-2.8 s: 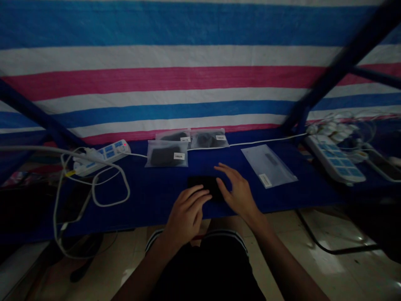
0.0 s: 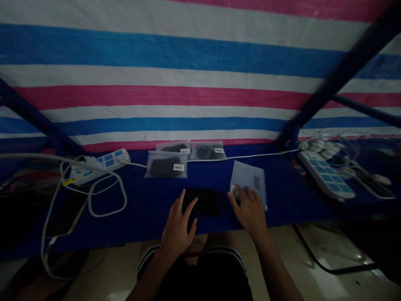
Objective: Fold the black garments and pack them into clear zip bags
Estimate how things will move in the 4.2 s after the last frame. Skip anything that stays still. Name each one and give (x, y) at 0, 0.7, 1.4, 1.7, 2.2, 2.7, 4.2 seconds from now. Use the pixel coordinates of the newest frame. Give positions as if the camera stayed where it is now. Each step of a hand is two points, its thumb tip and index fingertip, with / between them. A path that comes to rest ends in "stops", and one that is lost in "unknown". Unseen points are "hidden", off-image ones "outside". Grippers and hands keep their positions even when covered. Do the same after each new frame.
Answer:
folded black garment: (203, 202) (200, 212) (240, 220) (258, 218) (238, 209) (239, 192) (230, 194)
clear zip bag with white label: (248, 185) (239, 185) (239, 185) (240, 183) (205, 194) stops
left hand: (192, 217)/(197, 199) (186, 221)/(198, 208) (210, 208)/(214, 193) (226, 209)/(233, 198) (198, 219)/(201, 213) (216, 200)/(215, 187) (216, 201)/(219, 199)
right hand: (229, 194)/(237, 186) (201, 210)/(205, 199) (236, 210)/(238, 202) (255, 211)/(254, 207) (245, 201)/(245, 195) (243, 189)/(242, 187) (229, 187)/(227, 187)

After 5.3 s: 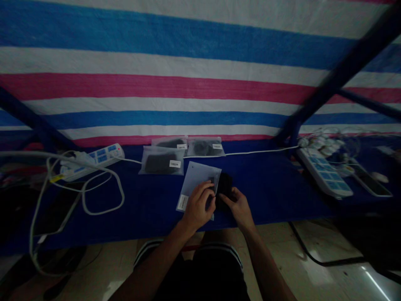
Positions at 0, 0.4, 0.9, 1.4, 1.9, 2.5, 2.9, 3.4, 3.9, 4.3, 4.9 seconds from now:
folded black garment: (223, 191) (220, 191) (221, 192) (225, 194) (224, 191) (222, 191) (224, 193) (222, 193) (217, 192) (214, 188) (212, 185)
clear zip bag with white label: (199, 190) (199, 189) (199, 188) (201, 189) (199, 187) (200, 186) (201, 186) (201, 187) (205, 189) (210, 185) (212, 185)
left hand: (213, 198)/(216, 197) (211, 196)/(215, 195) (212, 197)/(216, 197) (214, 199)/(218, 200) (212, 197)/(215, 197) (212, 198)/(216, 198) (213, 198)/(217, 199) (212, 198)/(216, 199) (216, 203)/(221, 207) (213, 198)/(217, 199) (214, 197)/(216, 199)
right hand: (219, 193)/(225, 195) (219, 191)/(217, 190) (218, 194)/(219, 188) (226, 186)/(223, 187) (220, 198)/(219, 190) (216, 194)/(217, 185) (216, 197)/(219, 184) (222, 190)/(220, 198) (214, 193)/(215, 201) (218, 194)/(217, 191) (209, 198)/(208, 197)

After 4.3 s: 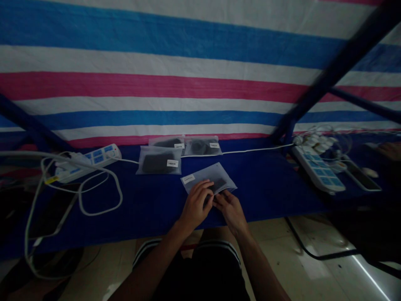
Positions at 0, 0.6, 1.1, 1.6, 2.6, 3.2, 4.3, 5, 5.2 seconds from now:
folded black garment: (212, 186) (210, 183) (211, 185) (209, 181) (205, 175) (203, 176) (199, 179) (203, 183) (203, 183)
clear zip bag with white label: (208, 184) (210, 183) (210, 185) (209, 184) (205, 177) (204, 178) (199, 181) (203, 184) (203, 184)
left hand: (211, 196)/(215, 197) (212, 195)/(214, 197) (210, 196)/(213, 197) (193, 203)/(197, 201) (185, 198)/(188, 200) (184, 201)/(189, 202) (184, 205)/(189, 202) (184, 207)/(188, 205) (184, 207)/(187, 206)
right hand: (216, 192)/(214, 189) (207, 197)/(206, 195) (236, 195)/(231, 189) (217, 205)/(215, 188) (192, 201)/(189, 197) (193, 201)/(192, 200) (189, 204)/(190, 202) (190, 207)/(191, 205) (190, 207)/(190, 205)

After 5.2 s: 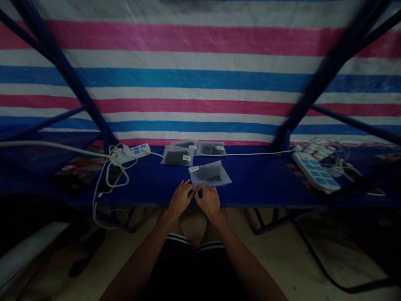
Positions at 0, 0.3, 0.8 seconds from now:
right hand: (198, 191)/(198, 190) (198, 191)/(198, 191) (207, 191)/(207, 190)

